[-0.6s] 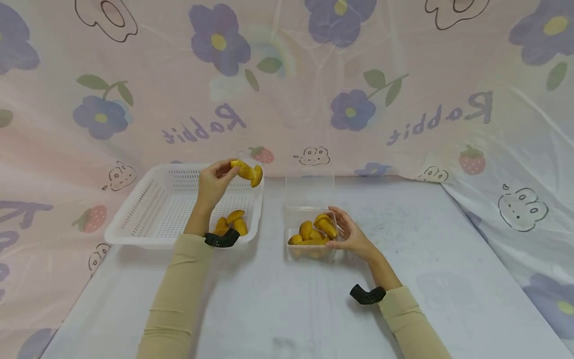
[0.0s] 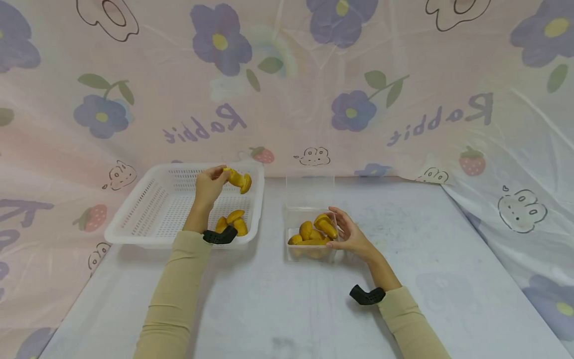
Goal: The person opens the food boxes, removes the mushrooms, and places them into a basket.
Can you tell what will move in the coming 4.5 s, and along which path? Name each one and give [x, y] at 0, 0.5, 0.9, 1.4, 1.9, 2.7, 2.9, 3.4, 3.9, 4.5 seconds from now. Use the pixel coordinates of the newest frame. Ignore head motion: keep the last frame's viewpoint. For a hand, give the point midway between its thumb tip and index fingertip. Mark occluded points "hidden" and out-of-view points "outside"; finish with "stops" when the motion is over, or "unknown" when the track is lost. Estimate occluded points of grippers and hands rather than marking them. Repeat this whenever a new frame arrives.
yellow mushroom: [239, 179] [248, 193] stops
left hand: [228, 168] [224, 173] [230, 176] [240, 179] [264, 191] [299, 207] [303, 211] [317, 217] [324, 222] [330, 228]

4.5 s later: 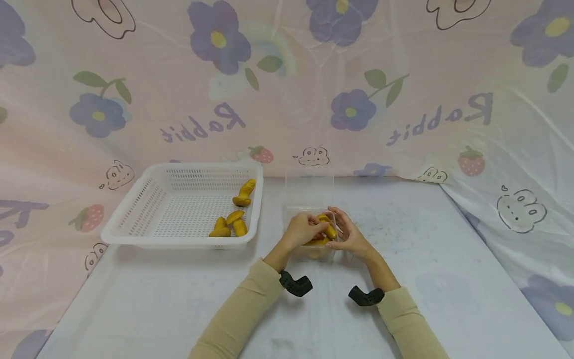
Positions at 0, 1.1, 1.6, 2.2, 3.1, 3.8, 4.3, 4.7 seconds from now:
yellow mushroom: [326, 226] [324, 225] [320, 225] [319, 224] [315, 217] [295, 203] [278, 196] [262, 191]
left hand: [329, 228] [325, 226] [321, 228] [323, 229] [317, 220] [296, 205] [278, 198] [263, 193]

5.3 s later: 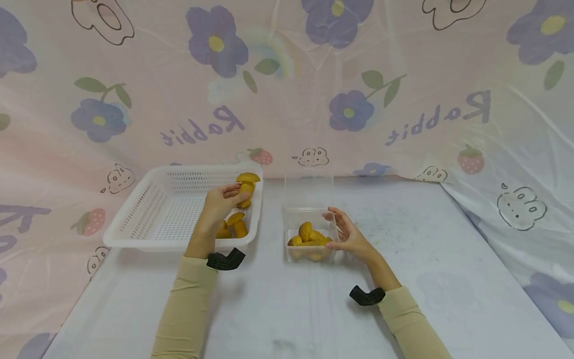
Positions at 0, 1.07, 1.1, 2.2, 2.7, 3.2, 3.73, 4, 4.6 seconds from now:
yellow mushroom: [247, 187] [225, 183] [225, 183] [223, 191] stops
left hand: [246, 189] [225, 182] [224, 182] [219, 185] [221, 184] [238, 188] [257, 192] [273, 199] [303, 215]

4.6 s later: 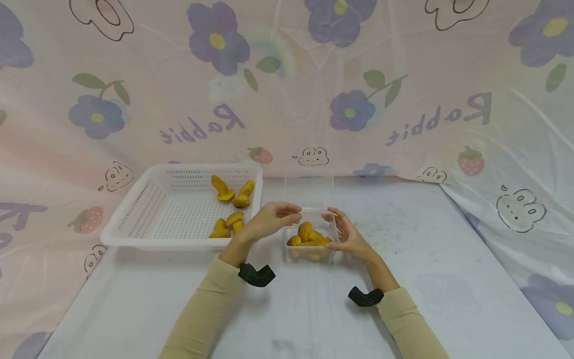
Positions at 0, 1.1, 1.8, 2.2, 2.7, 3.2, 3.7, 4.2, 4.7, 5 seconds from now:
yellow mushroom: [313, 243] [313, 243] [313, 243] [314, 243] [316, 238] [304, 228] [282, 224] [261, 213] [227, 201] [215, 202]
left hand: [303, 215] [320, 239] [317, 244] [317, 246] [317, 240] [305, 230] [283, 226] [260, 214] [222, 201] [211, 202]

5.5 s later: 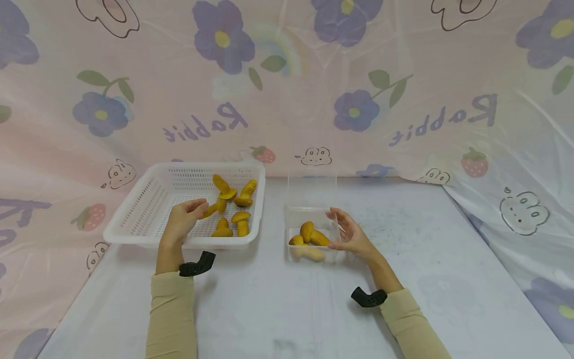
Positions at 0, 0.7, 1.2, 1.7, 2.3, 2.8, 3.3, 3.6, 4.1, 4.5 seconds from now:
yellow mushroom: [213, 207] [205, 209] [199, 210] stops
left hand: [206, 202] [218, 198] [239, 201] [274, 212] [299, 214] [317, 218] [319, 216] [320, 219] [321, 225] [325, 229]

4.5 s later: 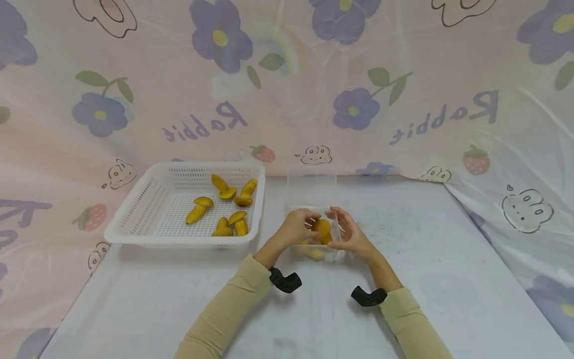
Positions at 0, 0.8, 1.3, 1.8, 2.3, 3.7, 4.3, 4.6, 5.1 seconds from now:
yellow mushroom: [321, 229] [322, 230] [321, 225] [317, 216] [303, 208] [240, 197] [226, 200] [218, 201] [214, 222]
left hand: [324, 228] [325, 228] [320, 219] [311, 211] [292, 205] [228, 197] [215, 202] [207, 203] [198, 206]

